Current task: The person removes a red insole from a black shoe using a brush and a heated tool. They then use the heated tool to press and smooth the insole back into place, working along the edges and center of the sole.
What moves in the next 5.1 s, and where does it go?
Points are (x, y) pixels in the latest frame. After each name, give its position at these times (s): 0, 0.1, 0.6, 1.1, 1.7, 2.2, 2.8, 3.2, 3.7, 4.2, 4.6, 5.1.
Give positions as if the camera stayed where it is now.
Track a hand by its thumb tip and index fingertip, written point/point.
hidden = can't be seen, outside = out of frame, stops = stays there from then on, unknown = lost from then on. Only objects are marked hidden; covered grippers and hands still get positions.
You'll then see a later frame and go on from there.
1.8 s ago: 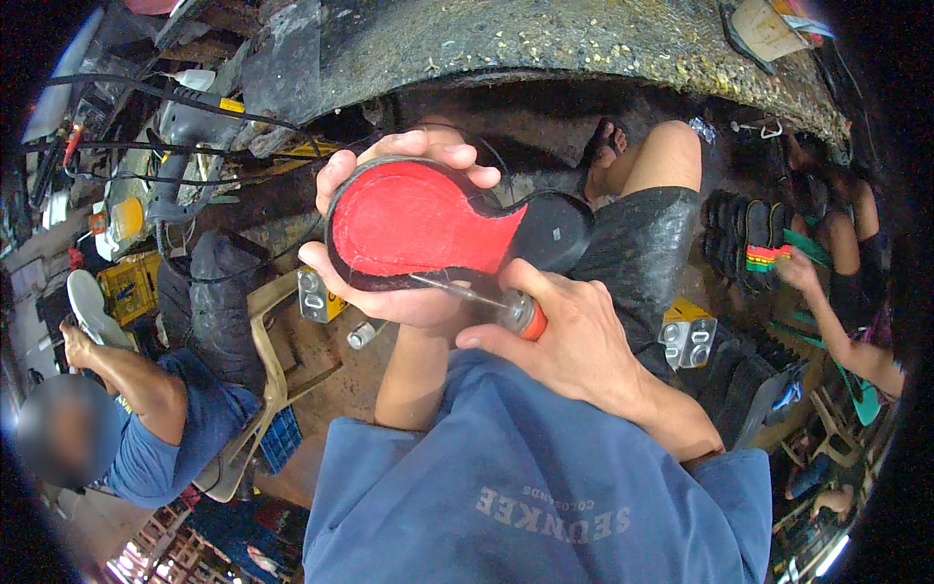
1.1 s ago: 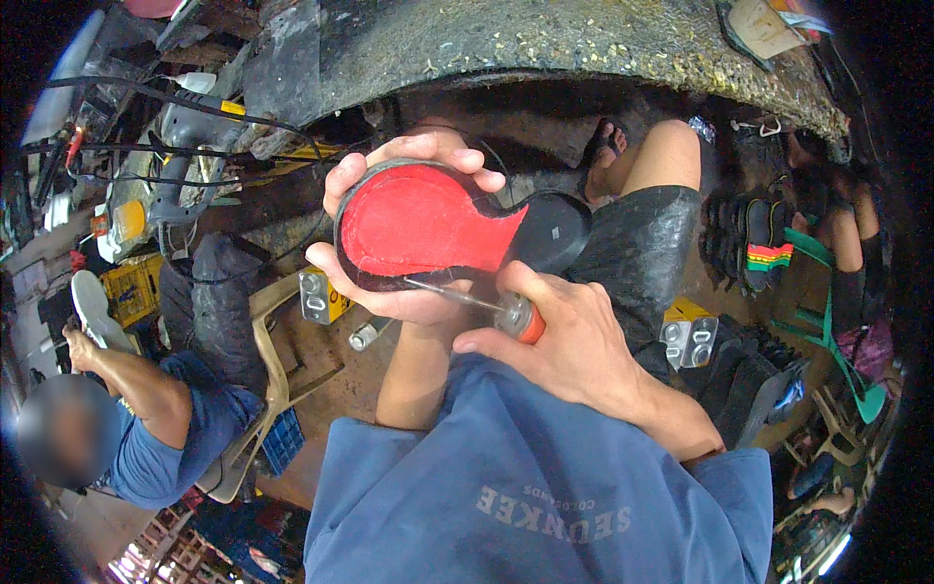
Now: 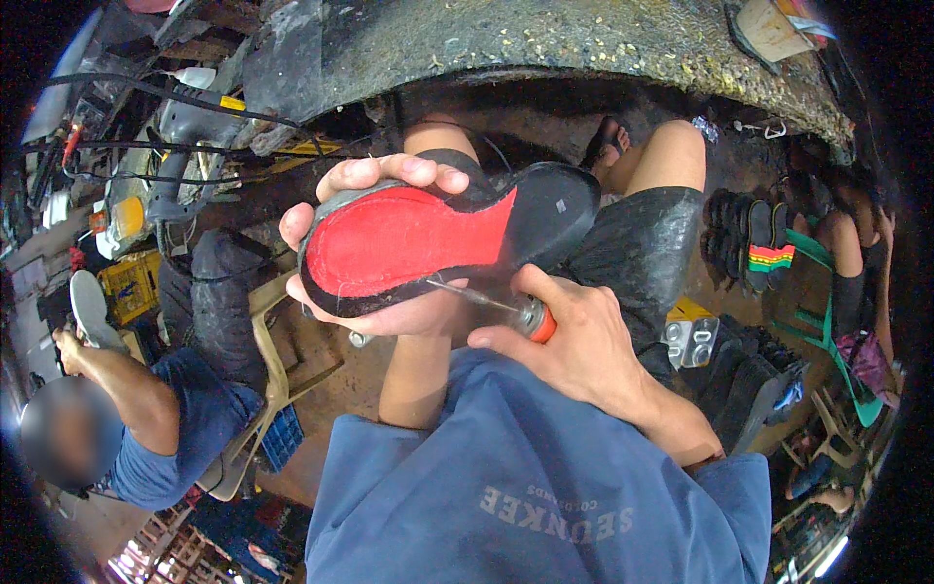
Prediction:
black and red shoe insole: (455, 234) (455, 234) (456, 237) (459, 237) (461, 236) (463, 234) (450, 228) (438, 221) (513, 174) (449, 93) (443, 69) (445, 61)
orange-handled soldering iron: (534, 318) (533, 320) (534, 318) (527, 332) (522, 336) (517, 338) (528, 339) (566, 260) (631, 186) (626, 142) (581, 121) (567, 113)
left hand: (277, 298)/(255, 210) (279, 302)/(258, 212) (283, 309)/(274, 223) (301, 330)/(299, 246) (306, 327)/(312, 240) (310, 323)/(319, 232) (296, 324)/(280, 226) (274, 337)/(238, 240) (329, 241)/(444, 162) (372, 179)/(444, 113) (376, 149)/(431, 90) (398, 125)/(433, 75)
right hand: (479, 339)/(521, 300) (476, 341)/(519, 301) (480, 345)/(520, 299) (466, 356)/(513, 313) (465, 364)/(508, 309) (457, 366)/(509, 320) (467, 369)/(512, 321) (507, 280)/(533, 265) (559, 171)/(607, 163) (553, 154)/(588, 119) (534, 143)/(570, 40) (530, 132)/(556, 26)

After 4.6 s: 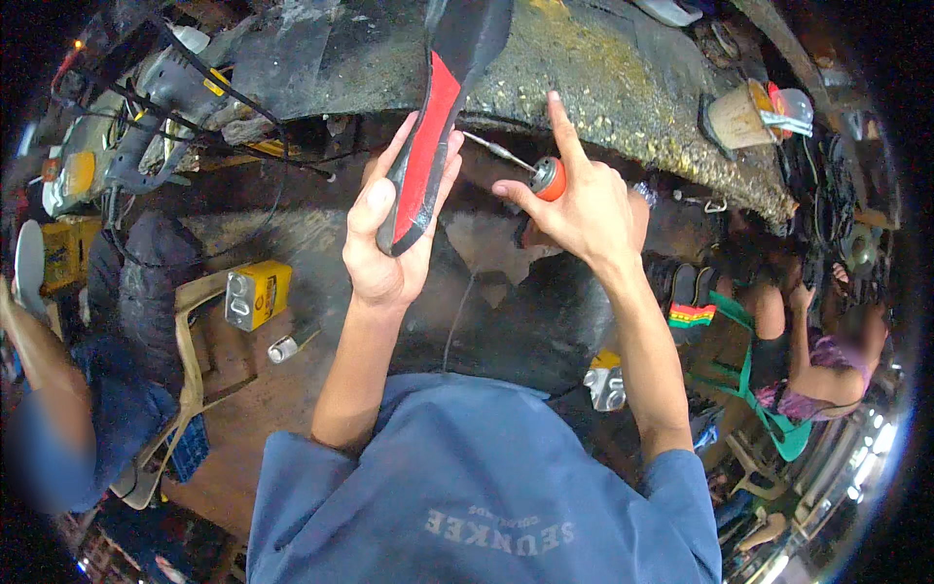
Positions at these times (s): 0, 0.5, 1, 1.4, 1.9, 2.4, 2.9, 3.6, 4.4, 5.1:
orange-handled soldering iron: (546, 178) (533, 168) (529, 168) (528, 169) (526, 170) (524, 173) (522, 178) (519, 175) (518, 178) (517, 184)
left hand: (364, 167)/(420, 121) (387, 148)/(422, 107) stops
right hand: (499, 190)/(555, 103) (495, 179)/(545, 87) (497, 177)/(549, 86) (499, 176)/(550, 86) (500, 178)/(548, 87) (498, 183)/(549, 87) (492, 181)/(523, 94) stops

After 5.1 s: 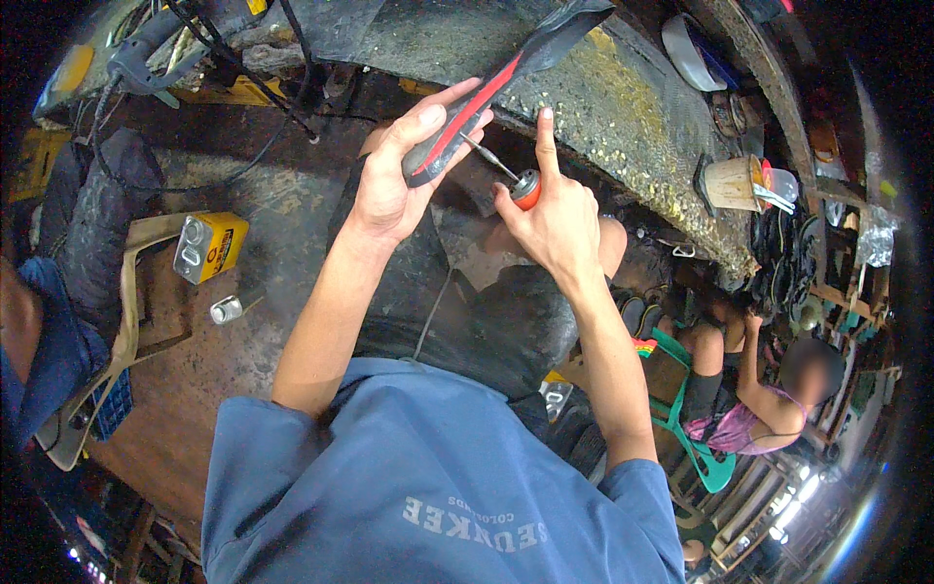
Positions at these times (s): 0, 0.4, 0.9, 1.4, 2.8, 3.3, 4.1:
orange-handled soldering iron: (525, 190) (523, 191) (522, 194) (519, 197) (506, 212) (502, 219) (496, 232)
right hand: (502, 195)/(559, 110) (499, 198)/(556, 110) (498, 200)/(554, 113) (497, 204)/(553, 117) (484, 217)/(520, 136) (479, 221)/(516, 142) (474, 235)/(504, 160)

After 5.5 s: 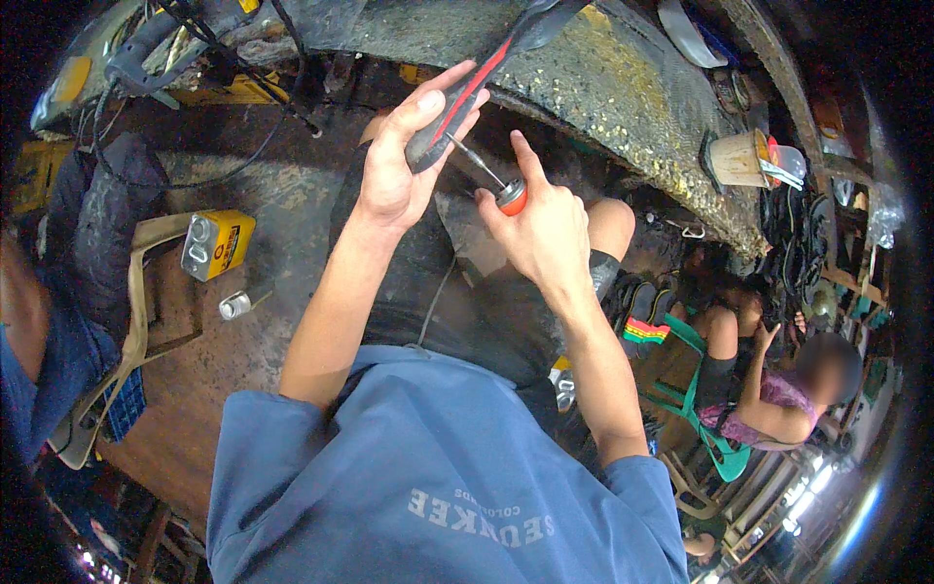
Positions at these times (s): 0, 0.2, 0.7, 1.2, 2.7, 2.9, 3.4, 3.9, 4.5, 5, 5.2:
black and red shoe insole: (482, 76) (481, 76) (481, 75) (477, 74) (424, 90) (422, 90) (416, 89) (403, 88) (395, 86) stops
orange-handled soldering iron: (512, 196) (507, 200) (505, 201) (510, 204) (516, 246) (515, 244) (514, 246) (515, 248) stops
right hand: (486, 199)/(519, 138) (482, 203)/(514, 141) (476, 201)/(513, 145) (475, 206)/(515, 159) (469, 239)/(505, 201) (468, 240)/(505, 201) (466, 240)/(505, 201) (465, 241)/(502, 201) (462, 247)/(500, 208) (458, 248)/(495, 210) (458, 250)/(492, 211)

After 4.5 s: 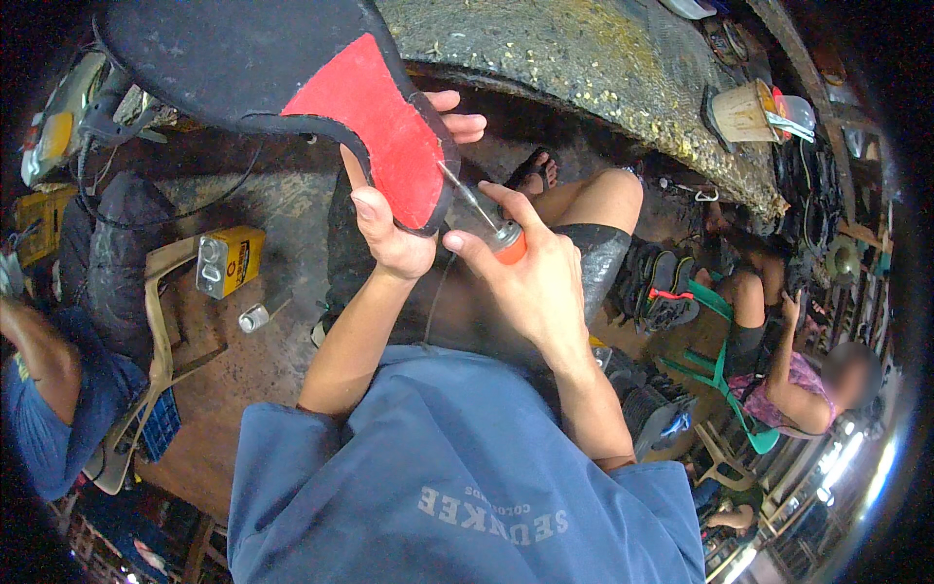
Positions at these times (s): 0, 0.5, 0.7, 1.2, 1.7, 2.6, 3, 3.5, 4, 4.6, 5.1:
black and red shoe insole: (347, 91) (346, 93) (341, 90) (346, 89) (369, 97) (373, 97) (355, 91) (345, 84) (362, 89) stops
orange-handled soldering iron: (508, 241) (506, 242) (506, 242) (509, 238) (508, 231) (510, 226) (509, 236) (517, 239) (514, 239) (526, 227) (532, 229)
left hand: (337, 204)/(417, 88) (340, 206)/(406, 91) (320, 204)/(417, 90) (308, 191)/(431, 93) (322, 195)/(451, 107) (325, 198)/(461, 115) (315, 191)/(446, 98) (325, 193)/(415, 83) (340, 199)/(430, 92) (327, 186)/(432, 106) (375, 130)/(384, 145)
right hand: (452, 241)/(491, 193) (448, 243)/(486, 197) (448, 245)/(482, 199) (453, 239)/(483, 196) (449, 231)/(481, 188) (448, 224)/(480, 187) (451, 235)/(483, 194) (460, 236)/(491, 198) (456, 233)/(487, 197) (462, 218)/(494, 185) (472, 223)/(501, 195)

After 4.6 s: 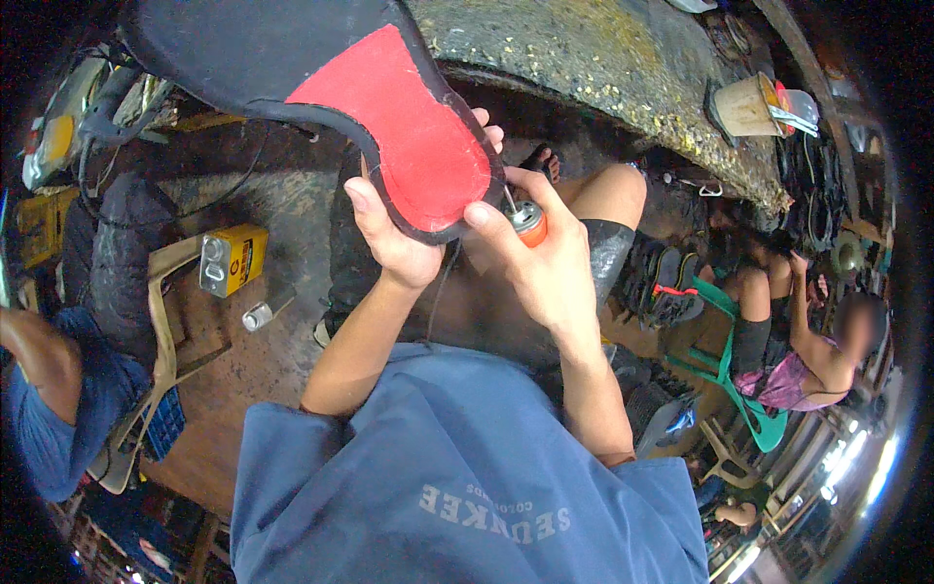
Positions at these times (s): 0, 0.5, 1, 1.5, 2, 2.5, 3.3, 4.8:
black and red shoe insole: (368, 85) (363, 89) (421, 84) (406, 84) (399, 90) (403, 94) (412, 100) (392, 110)
orange-handled soldering iron: (528, 222) (535, 224) (507, 216) (526, 234) (524, 229) (524, 225) (528, 221) (515, 222)
left hand: (328, 183)/(432, 101) (376, 126)/(385, 141) (460, 118)/(452, 77) (366, 115)/(421, 74) (353, 145)/(432, 80) (358, 150)/(443, 87) (372, 155)/(455, 98) (350, 168)/(416, 93)
right hand: (464, 214)/(496, 180) (474, 218)/(504, 190) (454, 209)/(466, 191) (478, 223)/(505, 197) (475, 217)/(505, 191) (471, 213)/(502, 187) (473, 209)/(506, 185) (458, 219)/(491, 188)

